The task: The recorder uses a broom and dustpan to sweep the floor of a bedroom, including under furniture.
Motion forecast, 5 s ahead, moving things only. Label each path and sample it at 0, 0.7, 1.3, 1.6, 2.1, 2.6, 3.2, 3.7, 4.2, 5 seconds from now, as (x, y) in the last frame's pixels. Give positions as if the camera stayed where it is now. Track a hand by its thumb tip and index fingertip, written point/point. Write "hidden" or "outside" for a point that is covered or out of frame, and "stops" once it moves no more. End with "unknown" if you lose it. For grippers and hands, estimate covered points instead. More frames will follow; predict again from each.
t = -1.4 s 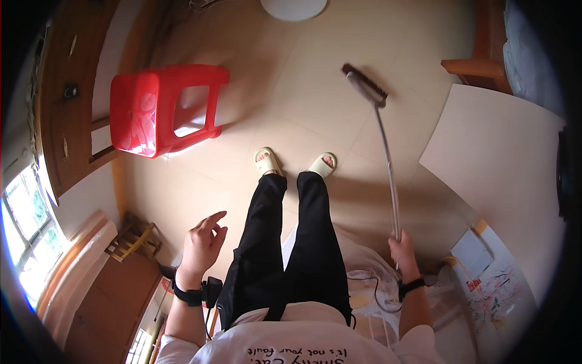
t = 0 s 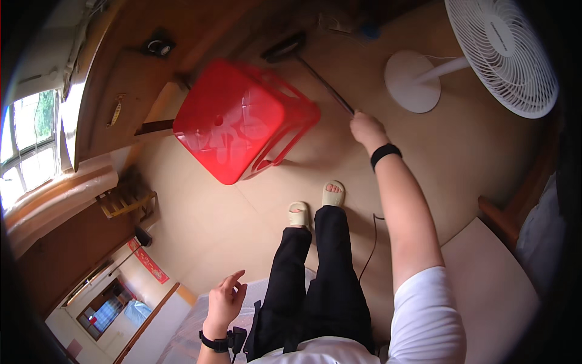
long-handled broom with dark red bristles: (316, 76) (395, 179) (349, 216) (321, 241) (407, 236) (363, 281) (402, 281) (285, 269) (283, 247) (252, 270)
left hand: (244, 288)/(243, 275) (239, 282)/(241, 268) (196, 293)/(198, 284) (200, 289)/(204, 280) (246, 312)/(251, 304) (265, 316)/(272, 308) (240, 308)/(247, 301) (152, 268)/(155, 261) (140, 262)/(141, 255) (149, 282)/(149, 276)
right hand: (358, 118)/(359, 120) (411, 255)/(415, 252) (335, 275)/(340, 274) (327, 304)/(328, 303) (383, 281)/(388, 279) (345, 329)/(346, 327) (373, 299)/(373, 303) (251, 298)/(255, 297) (265, 286)/(269, 286) (245, 316)/(246, 315)

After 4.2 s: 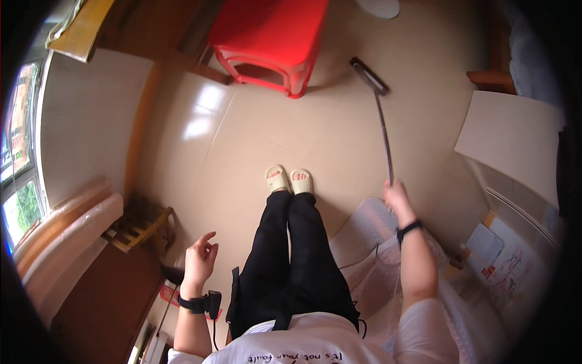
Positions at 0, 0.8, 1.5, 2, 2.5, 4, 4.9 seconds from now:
long-handled broom with dark red bristles: (383, 126) (365, 174) (267, 246) (247, 201) (245, 133) (156, 201) (186, 255)
left hand: (215, 248)/(214, 236) (235, 284)/(231, 275) (204, 309)/(201, 303) (201, 312)/(199, 306) (196, 306)/(193, 299) (210, 316)/(207, 311) (220, 326)/(218, 321)
right hand: (386, 185)/(388, 185) (381, 244)/(383, 241) (292, 297)/(294, 293) (271, 236)/(273, 235) (268, 161)/(268, 167) (183, 213)/(185, 207) (207, 257)/(207, 252)

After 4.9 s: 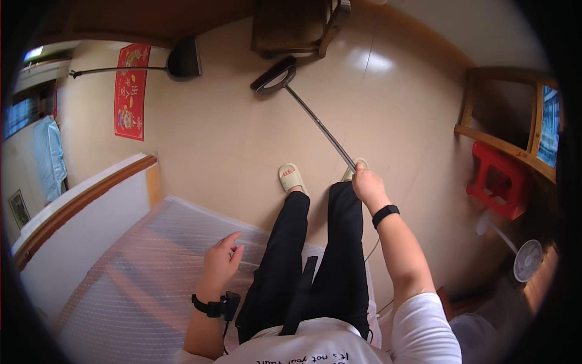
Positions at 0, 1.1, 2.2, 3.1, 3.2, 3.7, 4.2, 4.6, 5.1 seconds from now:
long-handled broom with dark red bristles: (311, 115) (465, 126) (389, 204) (310, 242) (290, 256) (237, 254) (246, 238) (262, 242) (301, 259)
left hand: (241, 249)/(239, 235) (332, 205)/(331, 188) (243, 123)/(253, 114) (188, 157)/(202, 149) (191, 156)/(207, 148) (192, 155)/(209, 150) (194, 137)/(211, 133) (191, 148)/(207, 144) (205, 172)/(220, 168)
right hand: (357, 176)/(360, 173) (459, 169)/(455, 174) (350, 248)/(348, 248) (274, 247)/(268, 247) (258, 251)/(252, 250) (206, 248)/(202, 247) (189, 254)/(185, 253) (214, 246)/(213, 246) (262, 257)/(256, 258)

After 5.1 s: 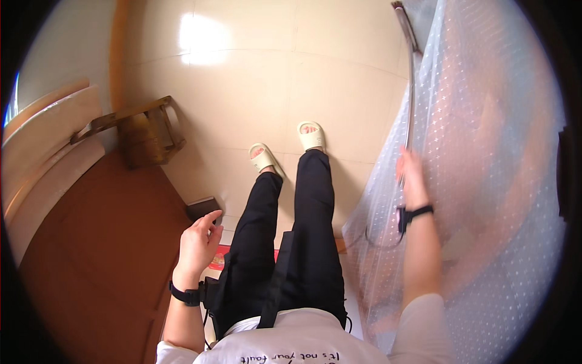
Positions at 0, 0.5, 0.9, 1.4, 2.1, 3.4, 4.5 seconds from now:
long-handled broom with dark red bristles: (411, 86) (397, 179) (370, 230) (347, 240) (338, 266) (335, 210) (338, 106)
left hand: (220, 230)/(219, 215) (229, 214)/(230, 197) (251, 214)/(255, 197) (247, 237)/(254, 221) (263, 255)/(269, 242) (208, 241)/(208, 231) (202, 258)/(200, 250)
right hand: (402, 147)/(402, 154) (390, 184)/(387, 189) (372, 231)/(370, 232) (321, 266)/(319, 268) (319, 305)/(317, 306) (326, 272)/(327, 272) (359, 190)/(362, 195)

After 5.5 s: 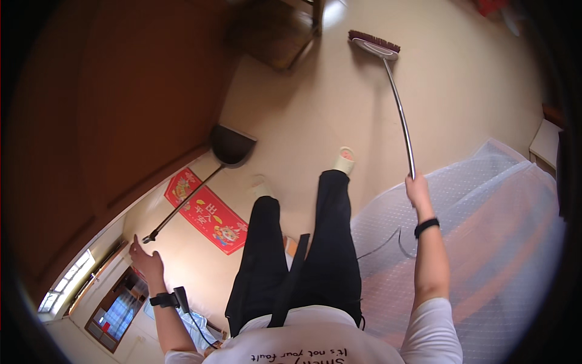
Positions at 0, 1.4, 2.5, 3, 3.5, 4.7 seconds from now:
long-handled broom with dark red bristles: (399, 102) (369, 181) (378, 193) (359, 186) (384, 203) (298, 188)
long-handled gray dustpan: (219, 169) (222, 181) (280, 145) (280, 139) (286, 137) (262, 135)
left hand: (150, 255)/(133, 234) (164, 250)/(167, 247) (198, 200)/(203, 199) (193, 190)/(198, 187) (202, 172)/(205, 173) (168, 177)/(168, 174)
right hand: (408, 176)/(410, 175) (405, 252)/(408, 252) (354, 262)/(354, 261) (352, 255)/(353, 253) (350, 257)/(351, 258) (283, 263)/(287, 258)

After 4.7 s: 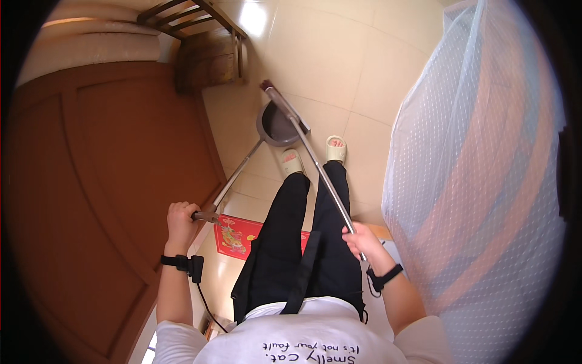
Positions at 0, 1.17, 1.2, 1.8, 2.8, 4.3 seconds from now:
long-handled broom with dark red bristles: (316, 162) (351, 153) (367, 151) (375, 32) (263, 124) (321, 138)
long-handled gray dustpan: (262, 141) (256, 148) (257, 148) (271, 167) (302, 252) (300, 282)
left hand: (199, 216)/(196, 213) (202, 228)/(205, 225) (204, 231)/(207, 227) (260, 278)/(261, 272) (346, 313)/(342, 312) (349, 321)/(347, 322)
right hand: (345, 239)/(346, 233) (379, 232)/(381, 228) (388, 225)/(390, 222) (397, 85)/(400, 88) (323, 121)/(323, 113) (330, 66)/(319, 68)

